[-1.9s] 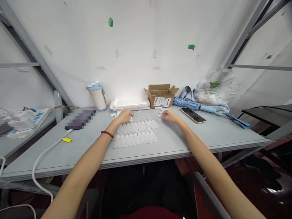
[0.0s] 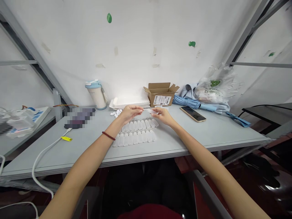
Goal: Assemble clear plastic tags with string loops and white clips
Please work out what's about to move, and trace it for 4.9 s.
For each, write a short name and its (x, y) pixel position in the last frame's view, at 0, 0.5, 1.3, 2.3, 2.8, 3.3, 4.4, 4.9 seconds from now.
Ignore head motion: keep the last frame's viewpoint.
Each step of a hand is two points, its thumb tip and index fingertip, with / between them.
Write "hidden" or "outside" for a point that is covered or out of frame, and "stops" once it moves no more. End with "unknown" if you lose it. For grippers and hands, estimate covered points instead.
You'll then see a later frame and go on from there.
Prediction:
small clear plastic bottle: (151, 111) (149, 113) (148, 114) (151, 116) (154, 116) (160, 124) (158, 133) (159, 136)
left hand: (144, 111)/(143, 109) (145, 114)/(146, 111) (147, 115)/(146, 116) (152, 115)/(151, 117) (154, 118)/(156, 114) (163, 133)/(162, 125) (159, 138)/(157, 134) (160, 143)/(160, 136)
right hand: (152, 114)/(150, 112) (150, 115)/(147, 110) (148, 119)/(146, 112) (149, 119)/(149, 113) (153, 118)/(156, 117) (158, 124)/(164, 126) (161, 130)/(159, 135) (162, 127)/(157, 124)

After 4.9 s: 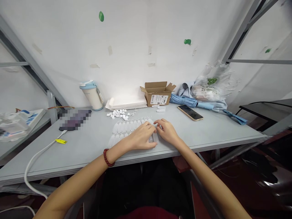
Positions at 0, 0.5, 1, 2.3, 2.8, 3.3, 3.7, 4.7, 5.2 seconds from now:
small clear plastic bottle: (161, 111) (161, 111) (161, 111) (159, 112) (159, 112) (148, 117) (145, 119) (145, 126) (147, 125)
left hand: (156, 143)/(156, 137) (156, 140)/(154, 133) (154, 136)/(151, 130) (126, 116)/(132, 115) (125, 114)/(133, 111) (127, 119)/(137, 113) (129, 125)/(139, 118) (135, 128)/(143, 127) (137, 128)/(145, 125)
right hand: (159, 127)/(153, 124) (159, 127)/(154, 127) (158, 128)/(154, 132) (163, 113)/(160, 110) (163, 114)/(160, 112) (149, 119)/(148, 114) (148, 122)/(146, 116) (148, 131)/(147, 126) (149, 130)/(149, 125)

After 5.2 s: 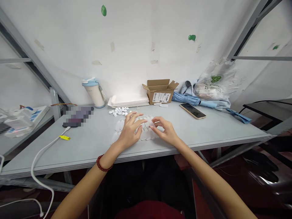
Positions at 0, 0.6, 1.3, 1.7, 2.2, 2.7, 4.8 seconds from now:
small clear plastic bottle: (150, 123) (153, 121) (158, 120) (160, 121) (160, 123) (161, 130) (161, 131)
left hand: (140, 125)/(147, 122) (142, 124)/(147, 119) (160, 125)/(161, 116) (161, 124)/(162, 115) (162, 128)/(162, 120) (164, 137)/(161, 129) unknown
right hand: (152, 127)/(152, 122) (155, 122)/(155, 119) (159, 117)/(156, 119) (160, 117)/(157, 119) (161, 118)/(159, 119) (164, 121)/(163, 120) (162, 104)/(159, 104)

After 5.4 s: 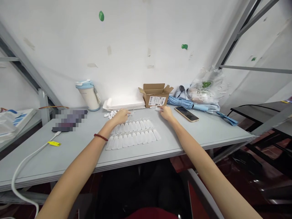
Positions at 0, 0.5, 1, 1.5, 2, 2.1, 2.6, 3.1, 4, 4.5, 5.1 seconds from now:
small clear plastic bottle: (158, 109) (145, 112) (143, 112) (142, 112) (140, 116) (140, 116) (140, 116) (141, 113) (142, 113) (145, 112) (152, 113)
left hand: (126, 116)/(132, 115) (131, 115)/(139, 112) (132, 115)/(139, 112) (133, 116)/(140, 114) (139, 115)/(137, 120) (139, 115)/(138, 119) (140, 115)/(140, 118) (139, 112)/(141, 114) (140, 113)/(141, 116) (142, 114)/(140, 108) (152, 118)/(152, 111)
right hand: (161, 111)/(159, 108) (147, 114)/(144, 112) (146, 114)/(144, 112) (145, 115)/(143, 113) (143, 117)/(141, 116) (143, 118)/(141, 116) (141, 117)/(139, 116) (144, 114)/(142, 113) (140, 116)/(140, 112) (145, 109)/(143, 111) (151, 110)/(149, 111)

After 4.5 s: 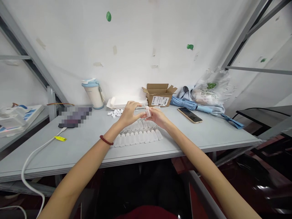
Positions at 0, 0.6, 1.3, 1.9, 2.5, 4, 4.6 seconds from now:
small clear plastic bottle: (148, 111) (155, 113) (156, 121) (156, 121) (156, 122) (156, 122) hidden
small clear plastic bottle: hidden hidden (157, 107) (157, 107) (157, 107) (154, 106) (144, 109)
left hand: (145, 113)/(143, 107) (155, 117)/(155, 111) (158, 126)/(157, 123) (158, 125)/(156, 122) (144, 112)/(145, 113) (130, 113)/(134, 109) (137, 117)/(142, 111)
right hand: (148, 108)/(147, 110) (154, 110)/(152, 111) (157, 121)/(157, 119) (155, 121)/(156, 119) (155, 120)/(157, 118) (153, 108)/(153, 107) (143, 114)/(141, 109)

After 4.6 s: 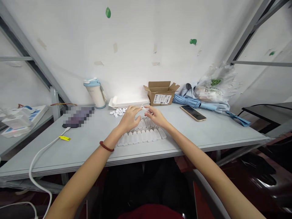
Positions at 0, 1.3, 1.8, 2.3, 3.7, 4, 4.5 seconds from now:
small clear plastic bottle: (146, 108) (145, 111) (148, 109) (147, 110) (143, 117) stops
small white cap: hidden (128, 112) (128, 114) (129, 114) (139, 117) stops
left hand: (139, 116)/(144, 109) (131, 111)/(133, 112) (130, 117)/(131, 117) (132, 116)/(132, 117) (142, 117)/(142, 117) (142, 117)/(143, 117) (141, 114)/(140, 119)
right hand: (146, 113)/(143, 107) (145, 117)/(144, 113) (147, 113)/(147, 110) (147, 113)/(146, 110) (144, 112)/(144, 115) stops

